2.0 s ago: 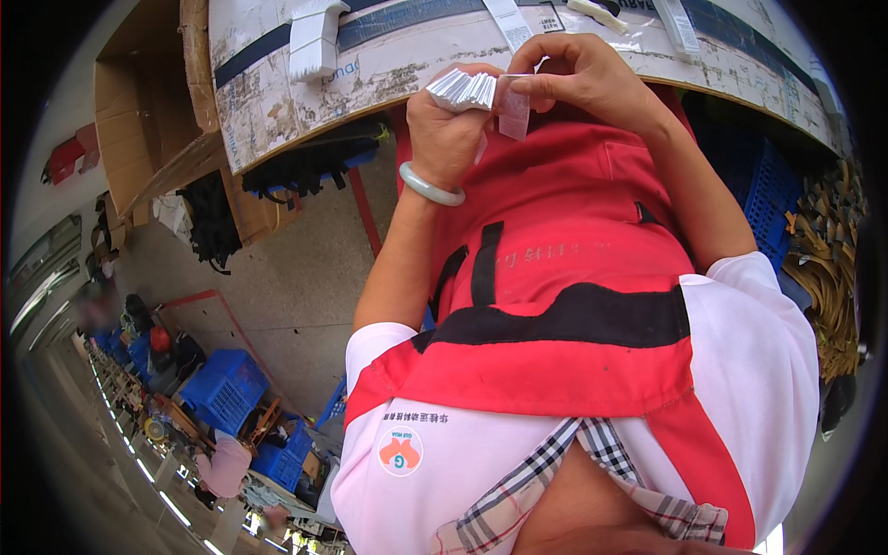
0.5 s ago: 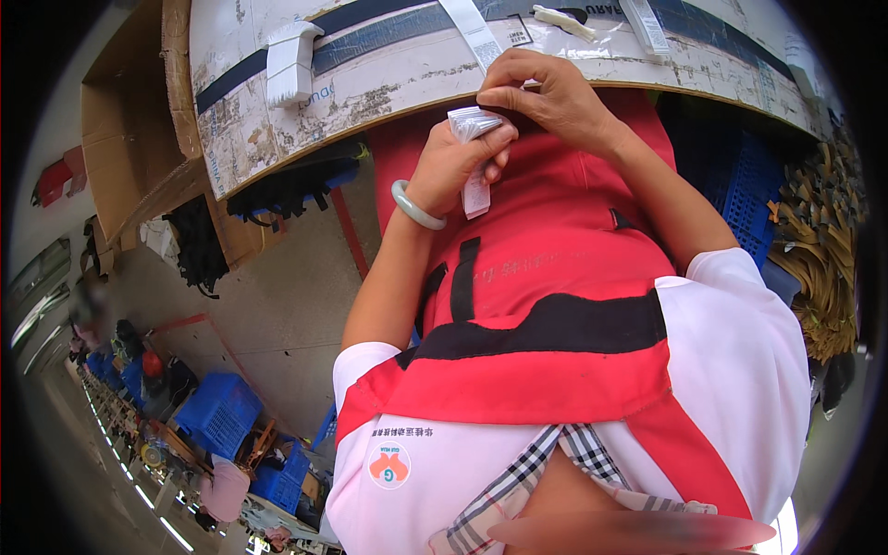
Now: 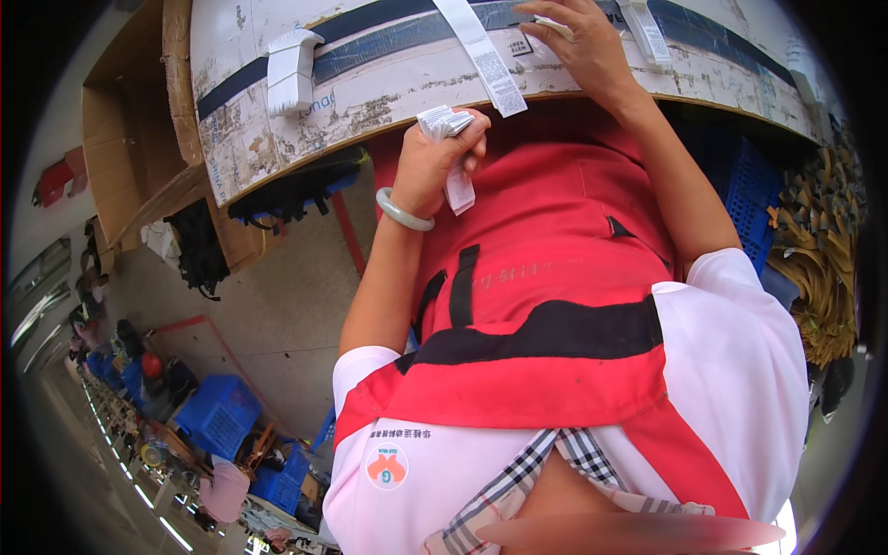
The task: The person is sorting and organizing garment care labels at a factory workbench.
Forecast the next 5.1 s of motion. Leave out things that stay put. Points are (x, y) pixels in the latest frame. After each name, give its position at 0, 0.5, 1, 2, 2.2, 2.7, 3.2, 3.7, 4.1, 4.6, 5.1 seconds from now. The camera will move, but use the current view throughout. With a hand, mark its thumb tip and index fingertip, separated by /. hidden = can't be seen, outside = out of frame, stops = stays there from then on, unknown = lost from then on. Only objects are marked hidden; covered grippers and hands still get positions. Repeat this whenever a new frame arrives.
bundle of folded white care labels: (445, 126) (427, 108) (420, 118) (441, 115) (424, 115) (420, 118) (422, 122) (426, 122) (440, 125) (441, 123) (420, 109)
white care label: (481, 53) (460, 106) (469, 111) hidden hidden hidden hidden hidden hidden hidden hidden
white care label: hidden hidden hidden (483, 52) (477, 69) (463, 103) (469, 111) (471, 126) (466, 157) hidden hidden
white care label: hidden hidden hidden hidden hidden hidden hidden hidden hidden (487, 59) (462, 105)
left hand: (482, 124)/(487, 121) (453, 103)/(453, 88) (464, 109)/(455, 94) (470, 112)/(478, 98) (465, 114)/(459, 99) (455, 112)/(450, 95) (461, 115)/(455, 99) (465, 114)/(460, 105) (430, 105)/(473, 113) (476, 118)/(479, 111) (456, 104)/(450, 94)
right hand: (526, 35)/(525, 21) (478, 79)/(467, 66) (479, 94)/(474, 85) (476, 42)/(473, 30) (479, 58)/(476, 49) (480, 96)/(477, 87) (484, 103)/(475, 94) (481, 104)/(477, 100) (471, 118)/(471, 120) (477, 42)/(475, 33) (478, 85)/(465, 72)

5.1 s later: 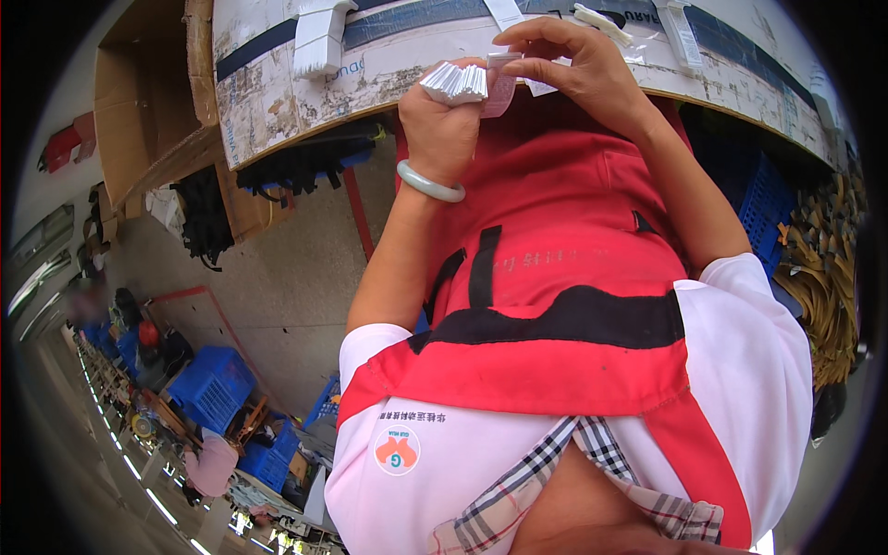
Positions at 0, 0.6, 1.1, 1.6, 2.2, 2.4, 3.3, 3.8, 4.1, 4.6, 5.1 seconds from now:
bundle of folded white care labels: (455, 83) (457, 90) (456, 94) (472, 104) (461, 90) (459, 81) (452, 91) (470, 96) (451, 85) stops
white care label: (499, 83) (504, 94) (505, 105) (506, 137) hidden hidden hidden hidden hidden hidden hidden
white care label: hidden hidden hidden hidden (519, 46) (501, 76) (532, 154) hidden hidden hidden hidden
white care label: hidden hidden hidden hidden hidden hidden hidden (523, 42) (522, 47) (523, 48) (513, 109)
left hand: (493, 82)/(487, 71) (498, 84)/(494, 72) (499, 88)/(494, 77) (478, 76)/(509, 89) (510, 94)/(503, 83) (492, 77)/(486, 65) (491, 85)/(499, 84) (505, 92)/(514, 92) (497, 83)/(488, 71) (501, 79)/(493, 63) (499, 85)/(494, 72)
right hand: (518, 65)/(506, 52) (520, 79)/(512, 71) (519, 77)/(514, 74) (507, 93)/(503, 91) (519, 31)/(518, 19) (513, 66)/(505, 54) (523, 111)/(518, 114) (519, 23)/(517, 13) (519, 36)/(520, 29) (513, 24)/(517, 18) (521, 70)/(513, 56)

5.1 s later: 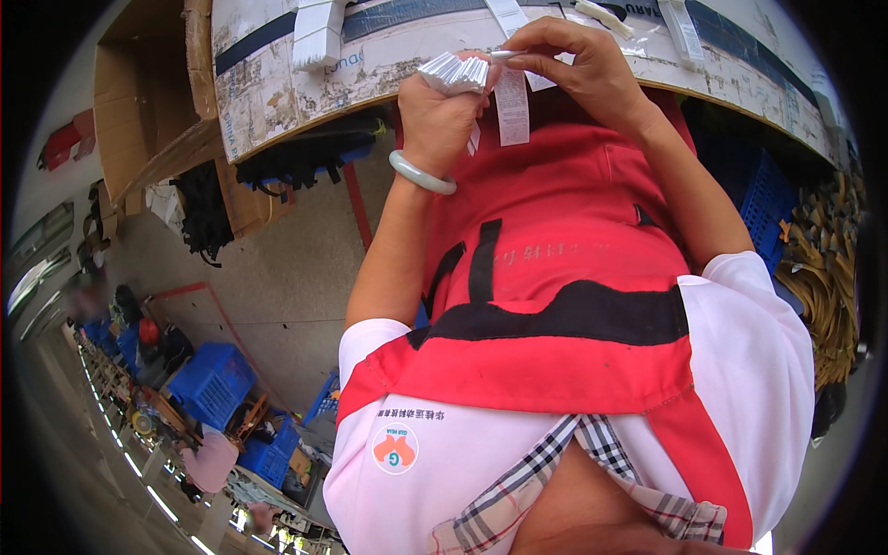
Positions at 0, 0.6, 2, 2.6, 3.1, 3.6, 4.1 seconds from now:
white care label: hidden hidden (519, 36) (516, 45) (510, 92) (512, 102) (507, 93)
right hand: (518, 61)/(510, 47) (517, 70)/(511, 63) (510, 18)/(512, 12) (516, 23)/(522, 21) (516, 64)/(510, 59) (517, 69)/(508, 59) (519, 72)/(512, 64)

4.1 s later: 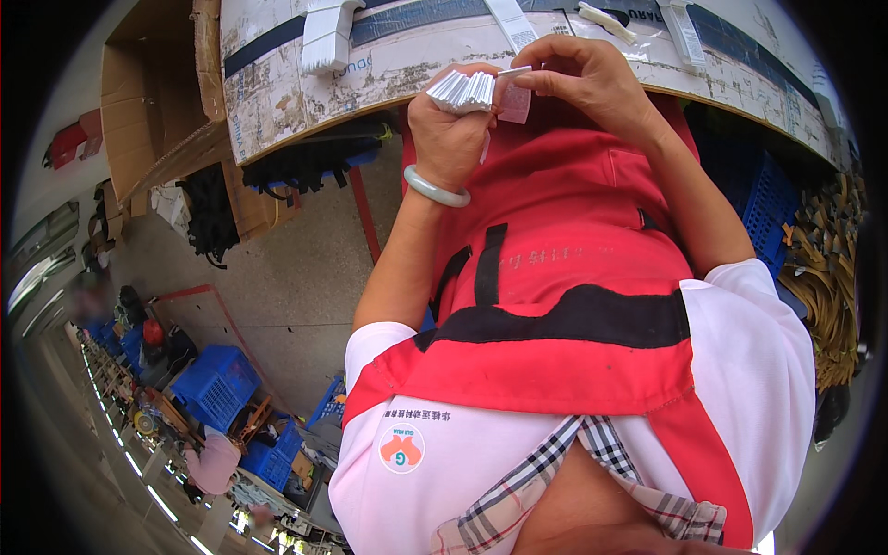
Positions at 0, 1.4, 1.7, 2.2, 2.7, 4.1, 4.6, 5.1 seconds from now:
bundle of folded white care labels: (462, 93) (480, 106) (497, 113) (485, 110) (459, 53) (468, 87) (474, 89) (477, 95)
white care label: (515, 97) (499, 154) hidden hidden hidden hidden hidden hidden
white care label: hidden hidden hidden (518, 32) (518, 32) (515, 87) (519, 108) (504, 137)
left hand: (506, 89)/(500, 74) (520, 114)/(524, 105) (531, 126)/(535, 124) (524, 112)/(527, 115) (500, 53)/(501, 50) (503, 87)/(500, 74) (510, 89)/(507, 77) (507, 86)/(523, 93)
right hand: (527, 76)/(520, 69) (520, 96)/(512, 88) (516, 130)/(502, 97) (587, 25)/(591, 17) (548, 30)/(541, 16) (523, 73)/(519, 63) (525, 80)/(525, 74) (511, 82)/(506, 79)

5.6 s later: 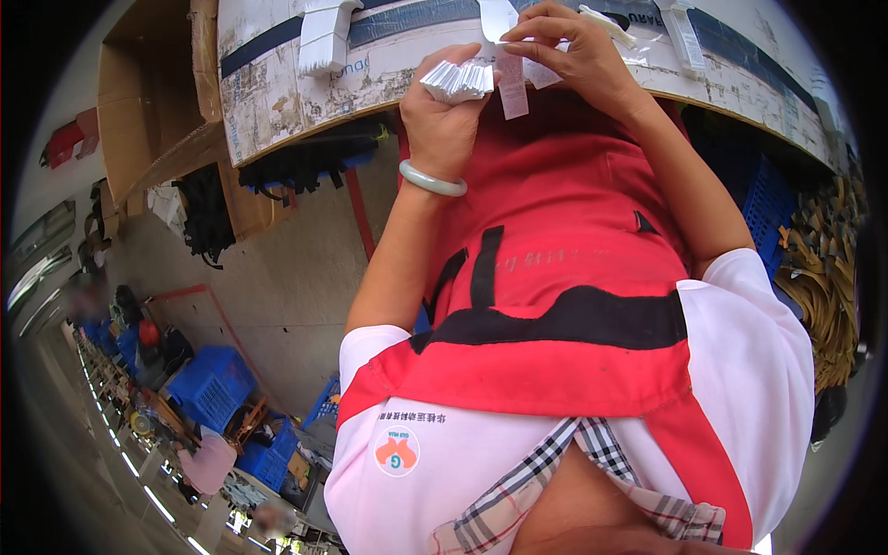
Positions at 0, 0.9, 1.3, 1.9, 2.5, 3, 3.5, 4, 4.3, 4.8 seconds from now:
bundle of folded white care labels: (458, 80) (458, 92) (468, 96) (475, 108) (479, 106) (463, 78) (467, 71) (457, 91) (464, 95) (473, 99)
white care label: (508, 67) (540, 169) (498, 129) (498, 143) hidden hidden hidden hidden hidden hidden
white care label: hidden hidden hidden hidden (519, 39) (516, 57) (512, 74) (508, 94) (512, 97) (495, 152)
left hand: (493, 79)/(484, 59) (478, 76)/(499, 85) (438, 74)/(509, 88) (454, 80)/(518, 104) (513, 111)/(517, 112) (500, 74)/(486, 54) (494, 70)/(482, 48) (491, 90)/(490, 73) (499, 94)/(495, 79) (501, 98)/(512, 93)
right hand: (519, 51)/(513, 42) (528, 114)/(528, 119) (505, 86)/(500, 81) (505, 100)/(509, 93) (512, 46)/(505, 39) (525, 45)/(518, 34) (522, 53)/(515, 42) (517, 77)/(513, 72) (517, 81)/(514, 76) (513, 71)/(507, 64)

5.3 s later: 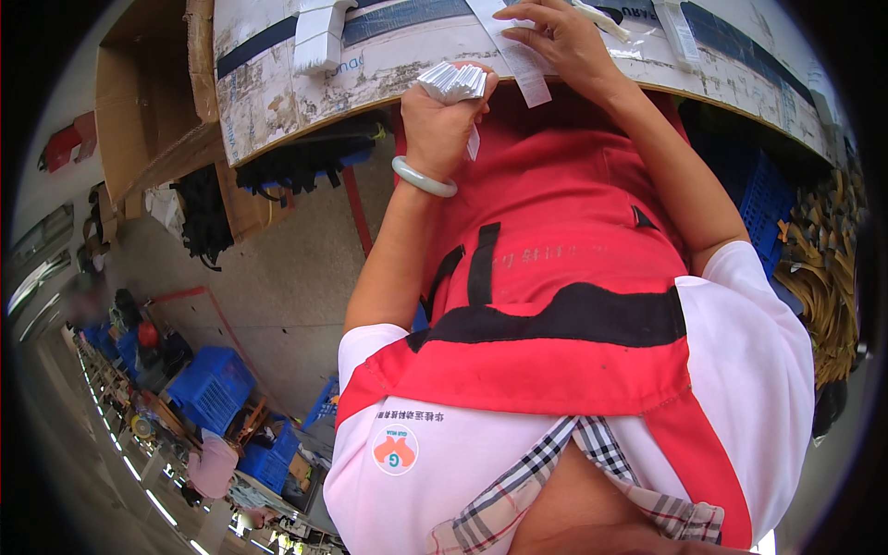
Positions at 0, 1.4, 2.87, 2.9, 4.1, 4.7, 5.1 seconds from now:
bundle of folded white care labels: (452, 83) (470, 94) (459, 62) (457, 61) (449, 82) (466, 87) (450, 76)
white care label: (508, 36) (509, 132) hidden hidden hidden hidden hidden
white care label: hidden hidden (497, 55) (501, 59) (530, 139) hidden hidden
white care label: hidden hidden hidden hidden hidden (516, 34) (498, 71)
left hand: (500, 83)/(493, 77) (488, 83)/(507, 86) (482, 59)/(469, 36) (483, 65)/(476, 42) (487, 75)/(495, 78) (504, 89)/(504, 83) (483, 77)/(481, 61)
right hand: (515, 35)/(518, 28) (506, 94)/(505, 95) (506, 37)/(500, 27) (509, 41)/(501, 30) (521, 103)/(522, 108) (509, 19)/(506, 8) (513, 60)/(503, 50)

